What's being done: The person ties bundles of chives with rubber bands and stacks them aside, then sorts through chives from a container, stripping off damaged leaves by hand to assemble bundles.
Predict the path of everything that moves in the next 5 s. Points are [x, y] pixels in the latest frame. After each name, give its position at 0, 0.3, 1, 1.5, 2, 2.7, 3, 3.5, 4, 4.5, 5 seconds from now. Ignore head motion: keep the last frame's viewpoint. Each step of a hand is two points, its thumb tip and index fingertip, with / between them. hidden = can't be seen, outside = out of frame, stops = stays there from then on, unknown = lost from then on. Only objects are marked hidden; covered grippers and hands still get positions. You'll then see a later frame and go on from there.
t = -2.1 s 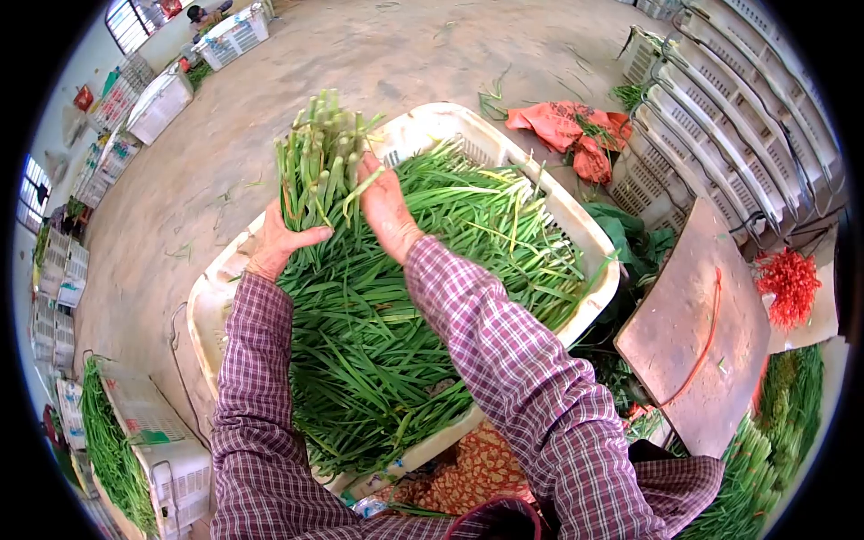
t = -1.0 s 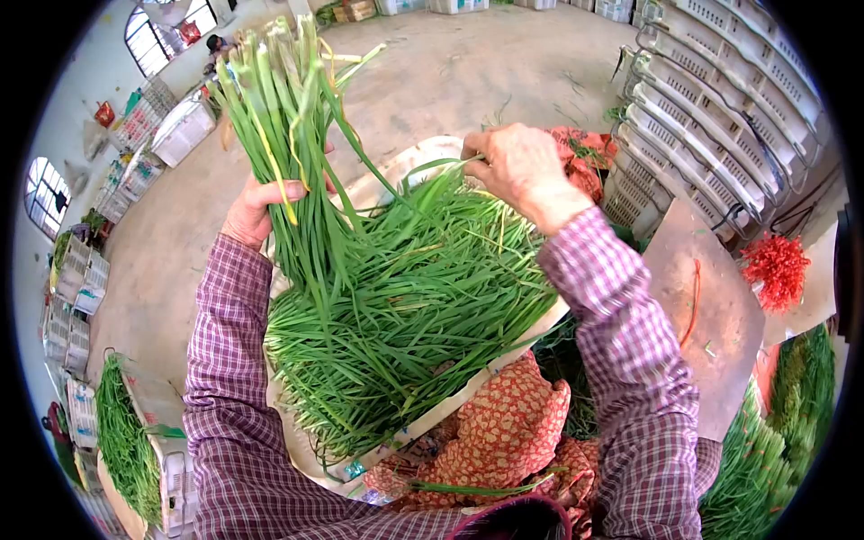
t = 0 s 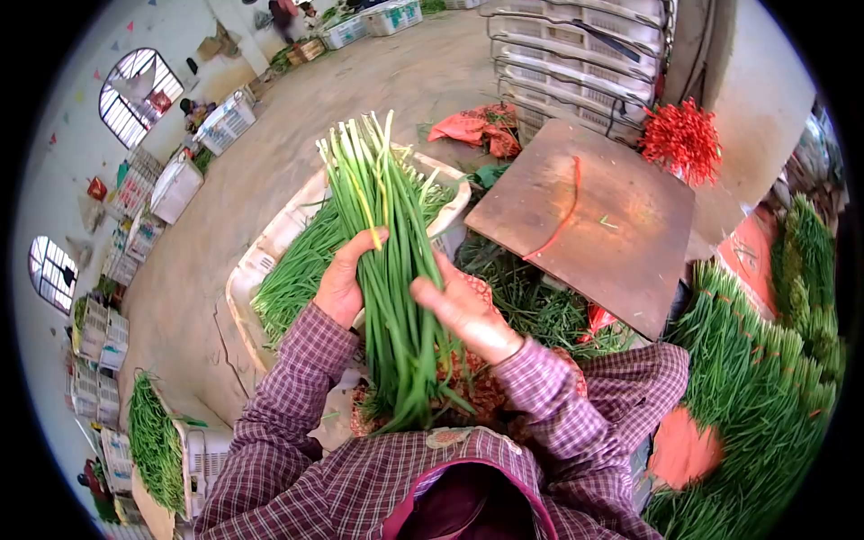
bunch of green chives: [389, 263] [444, 278] [487, 276] [451, 269] [408, 274] [417, 281] [394, 281] [406, 292] [412, 296] [415, 296] [411, 286]
left hand: [376, 233]/[395, 225] [434, 237]/[445, 234] [497, 358]/[494, 309] [441, 338]/[442, 292] [403, 339]/[399, 302] [402, 350]/[405, 306] [375, 360]/[389, 338] [368, 371]/[396, 348] [379, 369]/[407, 350] [380, 372]/[406, 339] [394, 359]/[392, 313]
right hand: [415, 288]/[429, 240] [424, 356]/[429, 324] [440, 384]/[451, 364] [534, 251]/[545, 250] [511, 270]/[520, 263] [530, 254]/[532, 251] [573, 251]/[578, 243] [520, 231]/[513, 230] [483, 266]/[489, 252] [540, 221]/[538, 223] [474, 267]/[487, 252]

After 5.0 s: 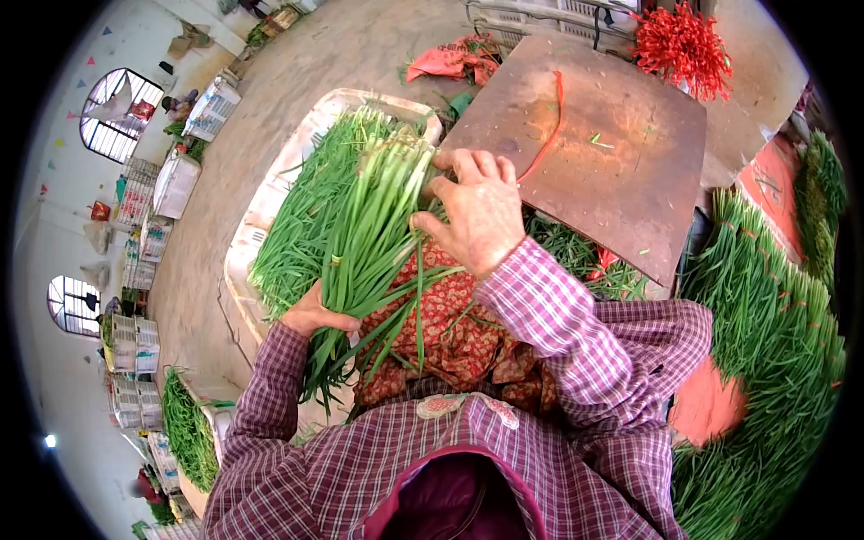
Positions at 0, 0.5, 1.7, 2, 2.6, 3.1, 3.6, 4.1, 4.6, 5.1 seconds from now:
bunch of green chives: [371, 243] [372, 230] [391, 243] [386, 242] [401, 247] [404, 262] [402, 277] [409, 273] stops
left hand: [358, 327]/[358, 275] [357, 301]/[349, 260] [359, 302]/[337, 257] [365, 300]/[343, 259] [361, 301]/[342, 260] [344, 297]/[342, 260] [340, 297]/[346, 266] stops
right hand: [423, 215]/[438, 193] [502, 162]/[511, 154] [433, 197]/[440, 178] [419, 210]/[424, 180] [553, 143]/[554, 138] [695, 215]/[698, 211] [427, 221]/[413, 208] [469, 186]/[466, 185] [544, 208]/[544, 197] [478, 185]/[483, 177]

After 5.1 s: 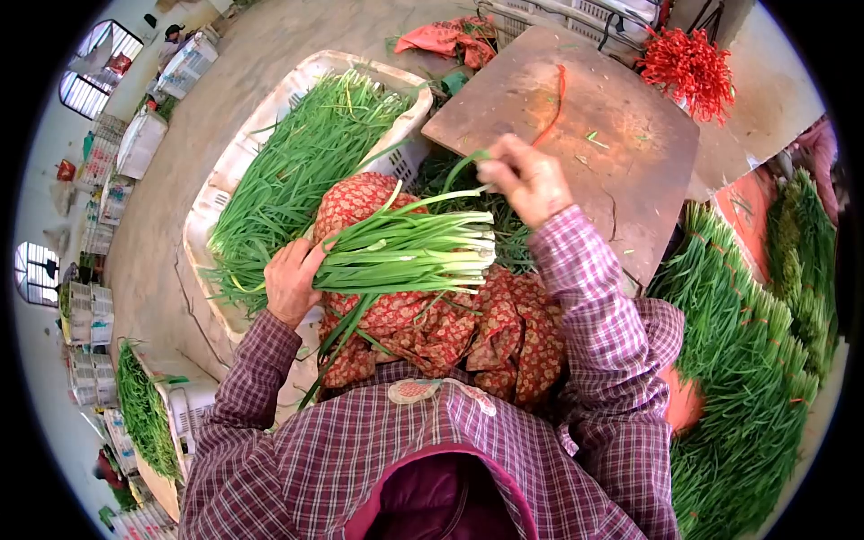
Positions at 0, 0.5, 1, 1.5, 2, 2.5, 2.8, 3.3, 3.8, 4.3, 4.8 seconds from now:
bunch of green chives: [398, 254] [390, 239] [392, 235] [390, 239] [398, 247] [401, 245] [396, 247] [393, 247] [387, 256] [397, 241] [345, 204]
left hand: [319, 274]/[330, 236] [328, 268]/[328, 228] [330, 270]/[326, 227] [323, 270]/[328, 229] [315, 279]/[332, 235] [317, 276]/[331, 235] [315, 277]/[329, 237] [315, 274]/[330, 235] [318, 274]/[333, 236] [336, 274]/[335, 226] [330, 304]/[335, 258]
right hand: [484, 167]/[488, 160] [465, 237]/[476, 232] [581, 191]/[586, 194] [455, 214]/[461, 203] [506, 217]/[513, 222] [613, 233]/[615, 223] [484, 246]/[477, 235] [473, 239]/[468, 221] [404, 224]/[406, 207] [477, 151]/[470, 155] [547, 186]/[544, 179]

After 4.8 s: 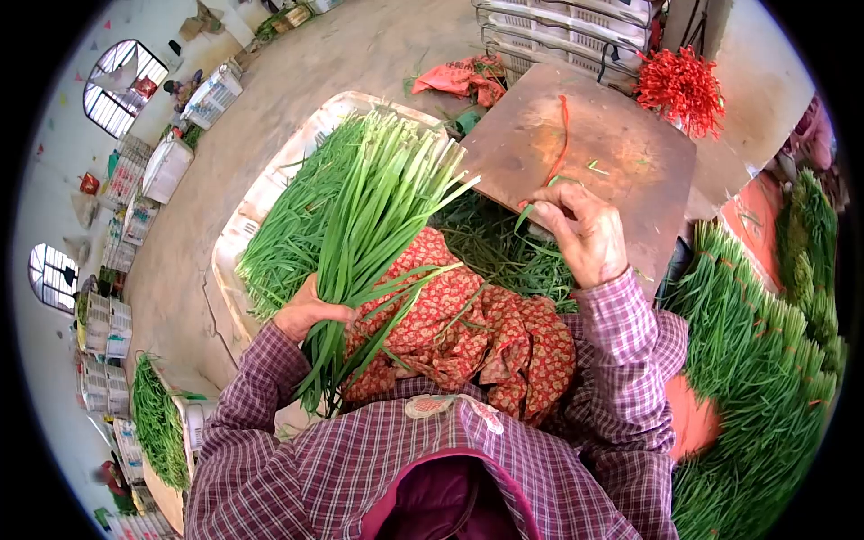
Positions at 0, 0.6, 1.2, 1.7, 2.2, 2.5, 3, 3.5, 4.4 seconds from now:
bunch of green chives: [371, 229] [384, 234] [370, 251] [377, 250] [380, 253] [378, 254] [381, 251] [357, 245] [335, 238]
left hand: [355, 317]/[361, 277] [371, 333]/[375, 282] [348, 339]/[361, 301] [355, 344]/[373, 305] [354, 347]/[375, 309] [355, 347]/[378, 313] [350, 349]/[378, 324] [335, 339]/[347, 330] [323, 333]/[344, 321]
right hand: [541, 207]/[539, 201] [458, 212]/[459, 204] [603, 196]/[608, 195] [467, 208]/[468, 176] [471, 215]/[467, 179] [442, 234]/[440, 203] [447, 201]/[456, 191] [455, 245]/[476, 179] [429, 169]/[416, 166]

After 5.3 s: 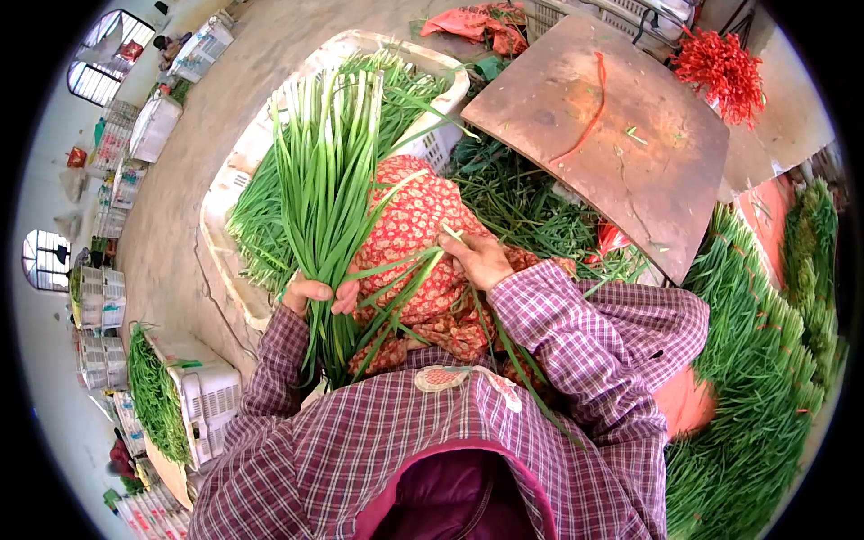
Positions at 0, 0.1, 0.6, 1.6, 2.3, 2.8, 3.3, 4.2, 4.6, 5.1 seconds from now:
bunch of green chives: [327, 196] [328, 200] [326, 201] [372, 206] [338, 218] [405, 194] [400, 197] [464, 235] [460, 250] [461, 246]
left hand: [325, 293]/[343, 283] [325, 289]/[338, 288] [326, 294]/[345, 289] [346, 322]/[376, 296] [320, 316]/[338, 285] [369, 319]/[390, 250] [370, 311]/[412, 256] [438, 328]/[442, 269] [377, 296]/[384, 196] [530, 251]/[501, 106]
right hand: [443, 240]/[446, 244] [455, 229]/[451, 228] [434, 250]/[448, 264] [589, 115]/[598, 95] [638, 134]/[633, 123] [511, 119]/[480, 133] [536, 141]/[520, 125] [557, 151]/[535, 122] [549, 157]/[523, 125] [503, 130]/[501, 115]

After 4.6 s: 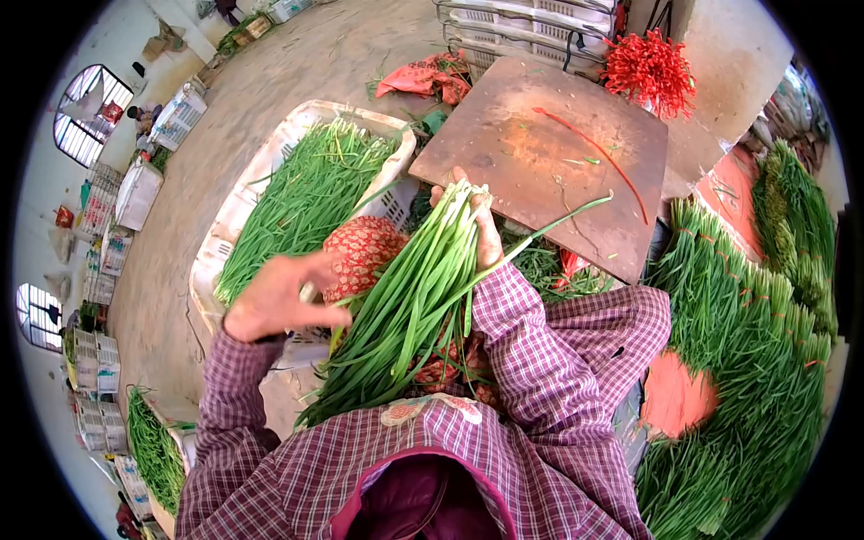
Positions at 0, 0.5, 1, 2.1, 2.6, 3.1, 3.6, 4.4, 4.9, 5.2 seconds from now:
bunch of green chives: [416, 290] [406, 283] [388, 275] [239, 257] [277, 253] [293, 250] [308, 254] [311, 257] [306, 263] [351, 254]
smaller bunch of green chives: hidden hidden hidden [467, 214] [362, 261] [386, 257] [430, 245] [439, 263] [462, 223] [406, 227]
left hand: [343, 333]/[343, 251] [461, 276]/[422, 161] [397, 211]/[399, 185] [165, 136]/[178, 125] [227, 133]/[245, 117] [258, 138]/[273, 120] [289, 144]/[298, 129] [299, 143]/[301, 133] [278, 139]/[280, 141] [332, 143]/[355, 115]
right hand: [477, 195]/[458, 172] [426, 181]/[429, 168] [426, 181]/[423, 168] [429, 105]/[439, 95] [286, 222]/[302, 190] [313, 200]/[316, 184] [347, 181]/[351, 173] [368, 220]/[368, 212] [391, 129]/[408, 135] [328, 108]/[336, 116]

